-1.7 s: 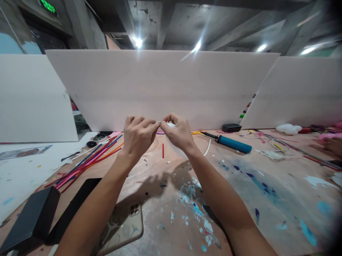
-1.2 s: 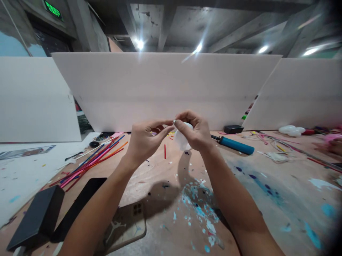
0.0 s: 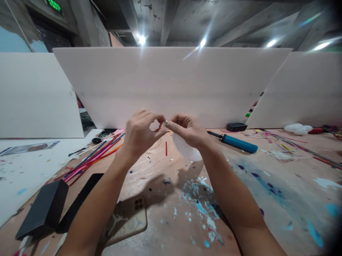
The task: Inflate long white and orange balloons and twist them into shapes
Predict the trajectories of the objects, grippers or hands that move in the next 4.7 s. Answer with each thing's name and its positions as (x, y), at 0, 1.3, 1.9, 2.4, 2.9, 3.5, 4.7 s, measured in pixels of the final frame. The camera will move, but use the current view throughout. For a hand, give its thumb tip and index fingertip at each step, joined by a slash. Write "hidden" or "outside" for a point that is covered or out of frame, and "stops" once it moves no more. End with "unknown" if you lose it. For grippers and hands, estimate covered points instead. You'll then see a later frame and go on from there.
long white balloon: (186, 147) (183, 134) (174, 133) (144, 143) (142, 141) (166, 129) (187, 117)
left hand: (161, 122)/(164, 123) (171, 134)/(168, 114) (180, 141)/(173, 130) (177, 138)/(171, 139) (174, 139)/(166, 132) (171, 137)/(162, 131) (172, 133)/(167, 139)
right hand: (165, 124)/(166, 128) (178, 112)/(178, 114) (211, 93)/(195, 109) (201, 96)/(192, 119) (186, 101)/(184, 116) (213, 96)/(202, 102) (219, 91)/(202, 100)

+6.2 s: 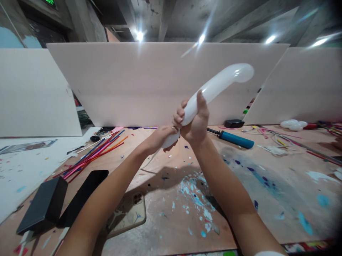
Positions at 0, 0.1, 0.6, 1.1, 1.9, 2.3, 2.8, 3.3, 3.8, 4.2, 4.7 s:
long white balloon: (206, 92) (211, 86) (213, 81) (196, 113) (176, 130) (150, 141) (165, 130) (164, 130) (140, 134) (137, 134) (164, 129)
left hand: (178, 130)/(176, 139) (176, 132)/(173, 140) (177, 131)/(170, 141) (153, 135)/(150, 140) (189, 132)/(182, 133) (183, 132)/(180, 137) (180, 130)/(172, 128) (179, 134)/(168, 133) (176, 135)/(169, 133) (176, 134)/(170, 135) (177, 135)/(169, 127)
right hand: (202, 88)/(187, 106) (195, 91)/(182, 109) (194, 90)/(179, 107) (240, 88)/(226, 93) (206, 87)/(200, 109) (205, 86)/(194, 113) (194, 93)/(183, 104) (205, 88)/(201, 113) (197, 90)/(196, 116) (190, 93)/(192, 118) (220, 87)/(205, 102)

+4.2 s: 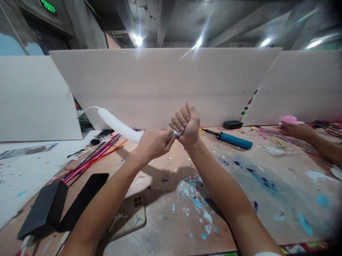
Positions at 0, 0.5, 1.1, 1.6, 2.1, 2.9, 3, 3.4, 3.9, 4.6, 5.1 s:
long white balloon: (136, 137) (163, 131) (164, 133) (164, 129) (172, 120) (155, 113) (153, 113) (155, 124) (155, 126) (158, 132) (159, 128)
left hand: (175, 137)/(169, 138) (176, 137)/(168, 129) (174, 138)/(167, 135) (171, 136)/(164, 127) (168, 130)/(164, 138) (156, 123)/(149, 112) (154, 123)/(147, 111) (154, 130)/(154, 123) (156, 131)/(156, 122) (162, 138)/(160, 126) (160, 133)/(158, 126)
right hand: (187, 97)/(189, 121) (215, 91)/(202, 106) (200, 94)/(196, 109) (212, 91)/(203, 102) (169, 119)/(170, 120) (185, 111)/(176, 109) (183, 109)/(176, 111) (177, 126)/(173, 114) (174, 127)/(175, 117) (169, 138)/(169, 134) (166, 139)/(169, 134)

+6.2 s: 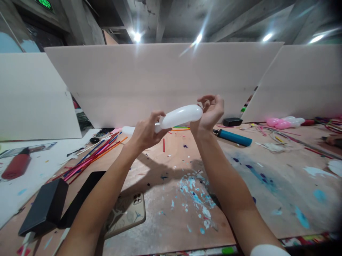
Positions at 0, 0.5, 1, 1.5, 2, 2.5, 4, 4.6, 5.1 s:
long white balloon: (170, 120) (158, 112) (157, 112) (156, 119) (153, 116) (155, 111) (130, 111) (138, 113) (135, 104)
left hand: (171, 130)/(164, 116) (154, 122)/(148, 110) (155, 123)/(151, 110) (157, 127)/(156, 115) (154, 129)/(149, 112) (144, 105)/(146, 99) (128, 115)/(149, 97) (139, 126)/(165, 113) (145, 121)/(153, 109)
right hand: (210, 91)/(196, 89) (201, 91)/(190, 101) (191, 96)/(186, 101) (166, 127)/(167, 114) (167, 121)/(170, 107) (160, 124)/(159, 114) (150, 137)/(143, 142) (156, 152)/(150, 155) (146, 141)/(150, 142)

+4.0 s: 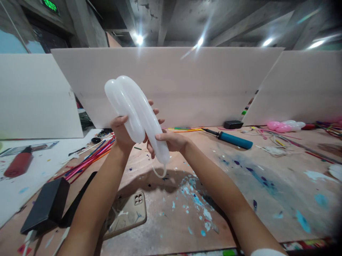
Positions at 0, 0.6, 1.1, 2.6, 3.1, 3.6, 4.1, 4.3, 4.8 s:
long white balloon: (135, 112) (142, 114) (139, 106) (120, 99) (119, 99) (134, 96) (132, 90) (140, 94) (142, 84)
left hand: (134, 116)/(152, 99) (145, 126)/(168, 115) (150, 122)/(157, 110) (124, 105)/(139, 97) (123, 102)/(139, 97) (154, 108)/(153, 103) (160, 109)/(167, 108) (160, 108)/(168, 111) (161, 113)/(163, 115)
right hand: (154, 138)/(146, 143) (159, 153)/(153, 155) (149, 142)/(153, 142) (148, 140)/(151, 124) (146, 136)/(156, 122) (154, 128)/(152, 124) (162, 125)/(155, 123) (162, 122)/(160, 124) (164, 118)/(163, 120)

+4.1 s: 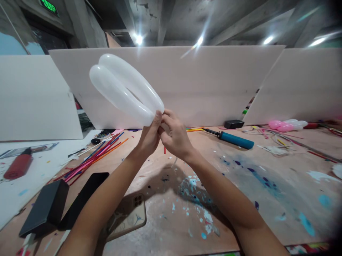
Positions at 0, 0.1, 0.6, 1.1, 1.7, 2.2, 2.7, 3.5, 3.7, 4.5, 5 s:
long white balloon: (129, 91) (138, 95) (139, 84) (150, 89) (161, 84) (159, 95) (154, 86) (166, 101) (169, 102) (157, 112) (160, 112)
left hand: (158, 109)/(165, 109) (158, 109)/(167, 112) (160, 114)/(162, 116) unknown
right hand: (161, 126)/(154, 124) (160, 123)/(159, 125) (163, 119)/(162, 121) (161, 121)/(159, 121) (164, 120)/(163, 123) (163, 119)/(163, 122) (165, 120)/(162, 121) (164, 122)/(163, 122) (165, 121)/(164, 121) (158, 124)/(155, 126) (158, 125)/(170, 112)

